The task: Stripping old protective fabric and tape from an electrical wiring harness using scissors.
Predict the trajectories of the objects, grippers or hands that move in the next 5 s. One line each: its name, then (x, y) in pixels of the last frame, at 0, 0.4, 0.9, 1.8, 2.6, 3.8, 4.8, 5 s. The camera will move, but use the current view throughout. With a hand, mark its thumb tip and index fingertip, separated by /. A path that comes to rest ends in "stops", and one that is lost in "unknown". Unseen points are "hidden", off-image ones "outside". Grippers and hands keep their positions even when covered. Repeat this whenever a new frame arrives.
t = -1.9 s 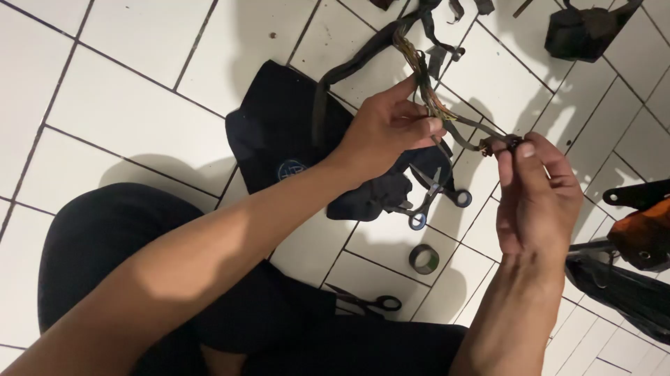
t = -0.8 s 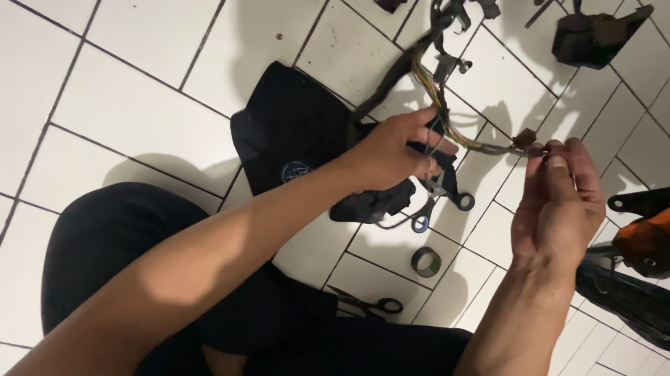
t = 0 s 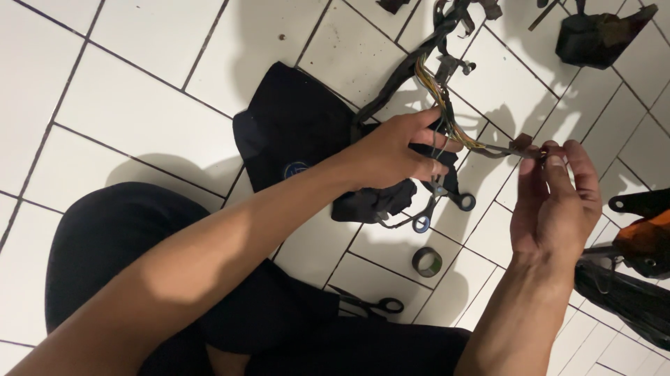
electrical wiring harness: (422, 67) (420, 68) (415, 67) (423, 75) (414, 109) (441, 97) (409, 100) (409, 100)
dark cloth with blue logo: (306, 136) (306, 136) (306, 136) (306, 136) (306, 136) (306, 136) (353, 128) (341, 136)
scissors with black and blue handles: (439, 193) (439, 193) (439, 193) (439, 193) (439, 193) (439, 193) (473, 165) (477, 196)
left hand: (437, 171)/(458, 117) (432, 166)/(452, 113) (438, 133)/(443, 133) (452, 142)/(443, 146) (405, 122)/(398, 111) (431, 99)/(429, 62) (448, 147)/(425, 144) (432, 141)/(412, 166)
right hand: (559, 156)/(567, 144) (552, 156)/(561, 144) (549, 155)/(539, 151) (443, 172)/(451, 153) (413, 239)/(407, 214) (430, 222)/(482, 207) (457, 173)/(479, 170) (460, 208)/(465, 186)

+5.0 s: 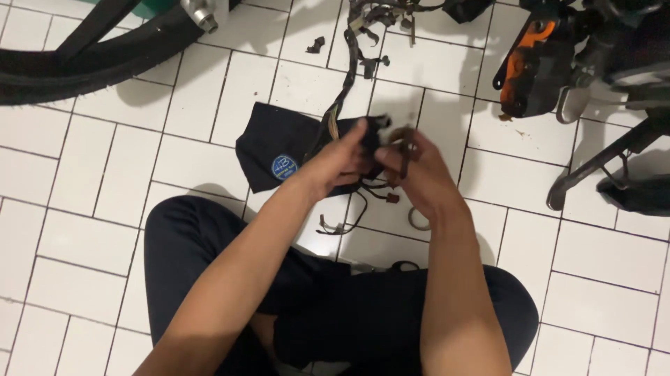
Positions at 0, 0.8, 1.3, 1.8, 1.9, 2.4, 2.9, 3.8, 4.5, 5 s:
scissors with black and blue handles: (400, 146) (344, 160) (317, 182) (321, 185) (319, 186) (321, 192) (320, 190) (399, 174) stops
left hand: (362, 128)/(365, 151) (301, 175)/(301, 179) (303, 181)/(304, 183) (303, 175)/(303, 183) (304, 174)/(302, 184) (305, 172)/(300, 184) (307, 177)/(301, 187) (323, 186)/(323, 197) (341, 190)/(335, 204) (319, 189)/(329, 201)
right hand: (380, 154)/(387, 143) (333, 192)/(356, 180) (319, 207)/(326, 217) (320, 218)/(334, 222) (314, 217)/(330, 222) (313, 222)/(329, 230) (309, 217)/(326, 228) (325, 166)/(331, 197) (355, 160)/(367, 172) (400, 206)/(412, 171)

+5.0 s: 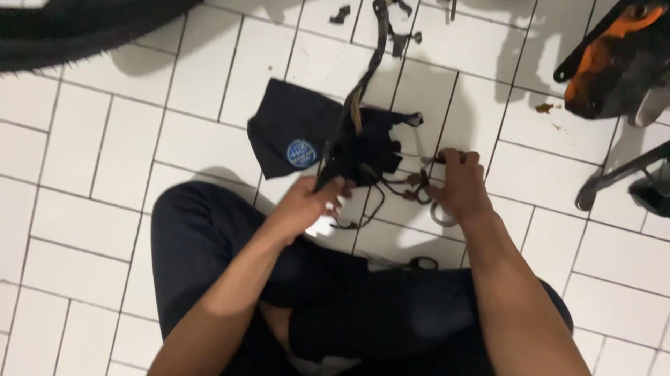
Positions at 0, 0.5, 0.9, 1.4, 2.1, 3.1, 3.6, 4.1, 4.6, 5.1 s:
scissors with black and blue handles: (427, 164) (435, 195) (342, 192) (346, 191) (348, 190) (350, 178) (348, 178) (352, 176) (348, 177) (346, 177)
left hand: (341, 178)/(351, 190) (338, 170)/(335, 176) (332, 170)/(326, 179) (328, 167)/(327, 174) (332, 173)/(327, 179) (336, 172)/(332, 179) (335, 173)/(330, 180) (338, 177)/(332, 184) (340, 173)/(333, 179) (336, 171)/(330, 171)
right hand: (426, 195)/(441, 156) (436, 228)/(455, 195) (326, 222)/(341, 230) (327, 217)/(347, 231) (328, 219)/(345, 229) (329, 202)/(348, 214) (333, 204)/(343, 219) (334, 193)/(339, 211) (329, 195)/(335, 208) (332, 204)/(345, 220)

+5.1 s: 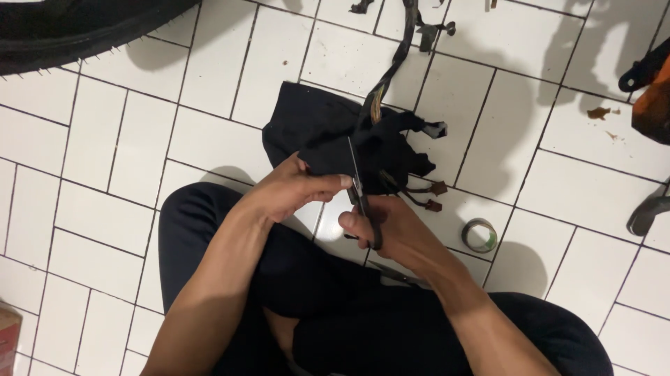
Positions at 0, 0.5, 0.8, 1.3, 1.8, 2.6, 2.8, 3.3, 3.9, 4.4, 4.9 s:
scissors with black and blue handles: (359, 188) (357, 189) (357, 192) (355, 192) (361, 160) (362, 156) (364, 157) (365, 153) (358, 160) stops
left hand: (347, 183)/(341, 182) (348, 173)/(346, 178) (347, 169)/(343, 177) (346, 177)/(338, 186) (350, 130)/(344, 134) (353, 132)/(342, 142) (357, 140)/(339, 152) (359, 137)/(352, 149) (344, 116)/(340, 127) (346, 128)/(347, 133) (349, 131)/(345, 144)
right hand: (342, 219)/(356, 234) (333, 215)/(349, 227) (337, 224)/(356, 232) (333, 221)/(352, 230) (337, 186)/(347, 199) (337, 187)/(354, 197) (347, 193)/(354, 195) (338, 180)/(354, 193) (336, 191)/(356, 199) stops

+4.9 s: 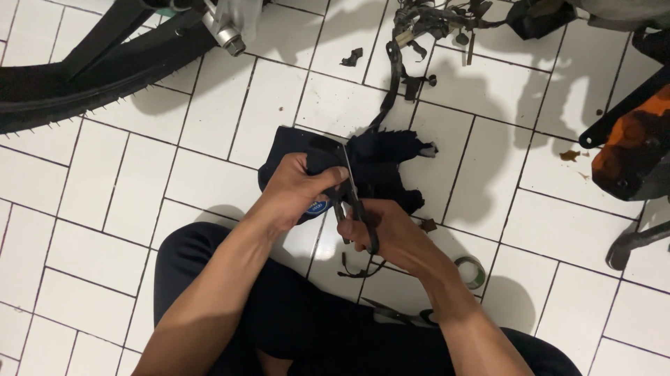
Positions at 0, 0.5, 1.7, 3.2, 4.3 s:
scissors with black and blue handles: (356, 196) (353, 196) (360, 190) (370, 184) (452, 188)
left hand: (345, 172)/(342, 183) (345, 179)/(340, 186) (353, 170)/(352, 178) (366, 180)/(363, 193) (329, 135)/(326, 115)
right hand: (338, 225)/(349, 233) (334, 228)/(347, 237) (336, 218)/(339, 217) (375, 205)/(357, 212) (441, 219)/(472, 226)

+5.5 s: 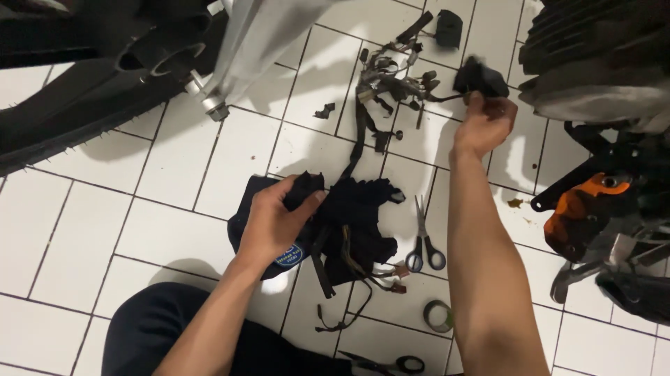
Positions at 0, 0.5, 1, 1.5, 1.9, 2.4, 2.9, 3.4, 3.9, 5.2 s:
electrical wiring harness: (351, 165) (350, 163) (349, 163) (348, 165) (349, 162) (349, 163) (344, 165) (344, 165) (344, 165) (319, 187)
dark cloth with blue logo: (322, 214) (321, 216) (321, 215) (321, 216) (322, 214) (321, 215) (317, 218) (298, 227) (315, 220) (337, 233)
small black fabric scrap: (481, 79) (468, 86) (476, 95) stops
left hand: (321, 196)/(319, 192) (322, 195)/(320, 191) (323, 196)/(320, 192) (323, 196)/(320, 192) (323, 195)/(322, 190) (323, 195)/(322, 190) (314, 196)/(315, 188) (336, 213)/(335, 186) (326, 208)/(315, 196) (307, 204)/(311, 186)
right hand: (478, 93)/(488, 99) (483, 121)/(486, 109) (481, 124)/(487, 111) (479, 130)/(482, 119) (479, 130)/(479, 122) (483, 129)/(483, 120) (467, 143)/(474, 138) (372, 208)/(368, 197) (378, 207)/(379, 191) (403, 231)/(413, 206)

